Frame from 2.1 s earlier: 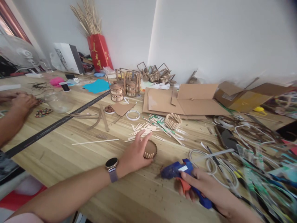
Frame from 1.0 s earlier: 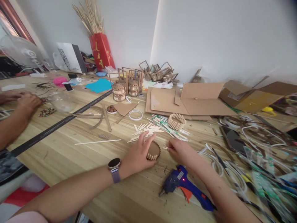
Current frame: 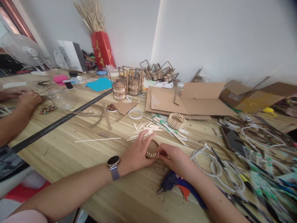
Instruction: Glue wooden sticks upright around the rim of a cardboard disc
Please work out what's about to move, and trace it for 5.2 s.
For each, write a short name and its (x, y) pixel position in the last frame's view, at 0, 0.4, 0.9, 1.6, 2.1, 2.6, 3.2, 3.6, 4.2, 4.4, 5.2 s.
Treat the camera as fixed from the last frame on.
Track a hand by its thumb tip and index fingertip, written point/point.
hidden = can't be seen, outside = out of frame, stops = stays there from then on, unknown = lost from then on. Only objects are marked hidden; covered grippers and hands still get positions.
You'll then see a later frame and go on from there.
blue hot glue gun: (177, 180) (177, 180) (177, 180) (177, 180) (179, 176) (178, 165) (185, 164) (185, 166) (187, 165) (187, 164) (184, 164)
right hand: (160, 155)/(158, 157) (160, 155)/(158, 157) (162, 155)/(158, 157) (168, 156)/(174, 163) (185, 187)/(191, 187) (183, 172)/(185, 173) (177, 171)/(176, 167) (177, 173)/(175, 173) (176, 169)/(171, 162) (176, 167)/(173, 162) (174, 166)/(170, 161)

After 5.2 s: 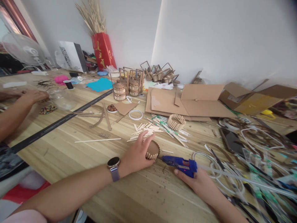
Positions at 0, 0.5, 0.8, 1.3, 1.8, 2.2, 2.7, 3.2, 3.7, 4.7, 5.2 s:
blue hot glue gun: (184, 165) (184, 165) (184, 165) (185, 165) (184, 166) (189, 164) (180, 183) stops
short wooden stick: (168, 151) (168, 151) (168, 151) (168, 151) (168, 151) (168, 151) (168, 151) (166, 152) (167, 156) (165, 156) (159, 153)
right hand: (173, 168)/(170, 162) (173, 168)/(169, 162) (173, 168)/(169, 161) (175, 168)/(170, 163) (175, 170)/(171, 165) (178, 170)/(176, 167) (183, 169)/(191, 178) (172, 152)/(167, 154) (171, 154)/(168, 158) (166, 153)/(166, 156) (160, 151)/(160, 155)

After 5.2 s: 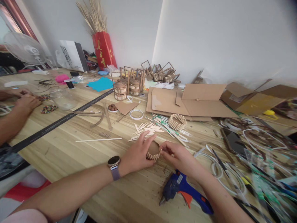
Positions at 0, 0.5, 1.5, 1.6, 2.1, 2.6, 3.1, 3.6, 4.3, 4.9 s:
blue hot glue gun: (180, 183) (180, 183) (180, 183) (180, 183) (180, 183) (180, 183) (180, 183) (178, 183) (176, 177) (186, 154)
right hand: (161, 151)/(161, 155) (161, 155)/(160, 156) (160, 157)/(162, 158) (160, 156)/(161, 158) (160, 156)/(161, 158) (160, 156)/(162, 158) (168, 165)/(170, 164) (192, 188)/(189, 186) (185, 182)/(184, 183) (182, 164)/(181, 162)

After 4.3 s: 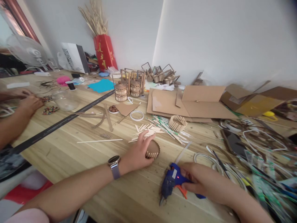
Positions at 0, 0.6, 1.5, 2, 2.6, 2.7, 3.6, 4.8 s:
blue hot glue gun: (176, 178) (186, 155) (185, 162) (184, 162) (183, 162) (183, 162) (189, 158) (179, 180)
right hand: (186, 184)/(185, 184) (183, 165)/(182, 163) (174, 166)/(172, 164) (175, 167)/(173, 168) (175, 166)/(173, 169) (176, 167)/(173, 169) (177, 160)/(179, 167) (159, 134)/(152, 131)

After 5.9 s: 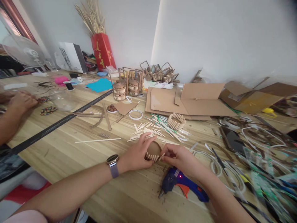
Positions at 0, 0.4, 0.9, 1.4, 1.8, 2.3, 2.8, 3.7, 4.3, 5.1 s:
cardboard disc with upright sticks: (153, 152) (153, 152) (153, 152) (152, 153) (153, 157) (167, 151) (156, 149) (153, 149) (155, 147) (155, 148)
pile of short wooden sticks: (148, 131) (148, 131) (148, 131) (148, 131) (151, 132) (157, 132) (160, 135) (162, 137) (160, 136) (160, 136)
left hand: (150, 160)/(158, 137) (150, 161)/(158, 137) (151, 161)/(158, 137) (155, 166)/(158, 138) (147, 137)/(149, 126) (162, 149)/(170, 140) (150, 129)/(154, 128) (160, 134)/(155, 135) (158, 158)/(159, 129) (156, 158)/(160, 132)
right hand: (164, 158)/(164, 159) (161, 158)/(161, 161) (162, 157)/(162, 160) (162, 158)/(162, 160) (164, 162)/(164, 164) (180, 150)/(182, 153) (170, 150)/(171, 153) (164, 156)/(163, 158) (164, 153)/(162, 157) (161, 153)/(161, 156)

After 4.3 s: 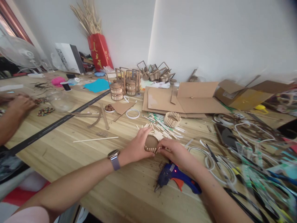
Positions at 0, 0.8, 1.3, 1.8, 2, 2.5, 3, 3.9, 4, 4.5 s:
blue hot glue gun: (174, 173) (174, 173) (174, 173) (174, 173) (174, 173) (172, 171) (174, 169) (181, 163) (181, 162) (179, 164)
cardboard disc with upright sticks: (151, 144) (152, 145) (150, 146) (149, 148) (150, 148) (151, 147) (148, 146) (145, 147) (142, 148) (147, 149)
left hand: (155, 155)/(155, 126) (153, 155)/(156, 130) (152, 156)/(153, 130) (154, 162)/(154, 130) (154, 161)/(152, 128) (150, 155)/(153, 129) (148, 155)/(150, 127) (145, 156)/(147, 128) (143, 158)/(147, 129) (146, 161)/(148, 129)
right hand: (160, 150)/(158, 153) (158, 149)/(157, 153) (161, 152)/(155, 147) (155, 154)/(157, 157) (158, 154)/(157, 155) (181, 174)/(182, 173) (180, 174)/(179, 175) (172, 167)/(169, 164) (172, 168)/(169, 166) (170, 169)/(168, 168)

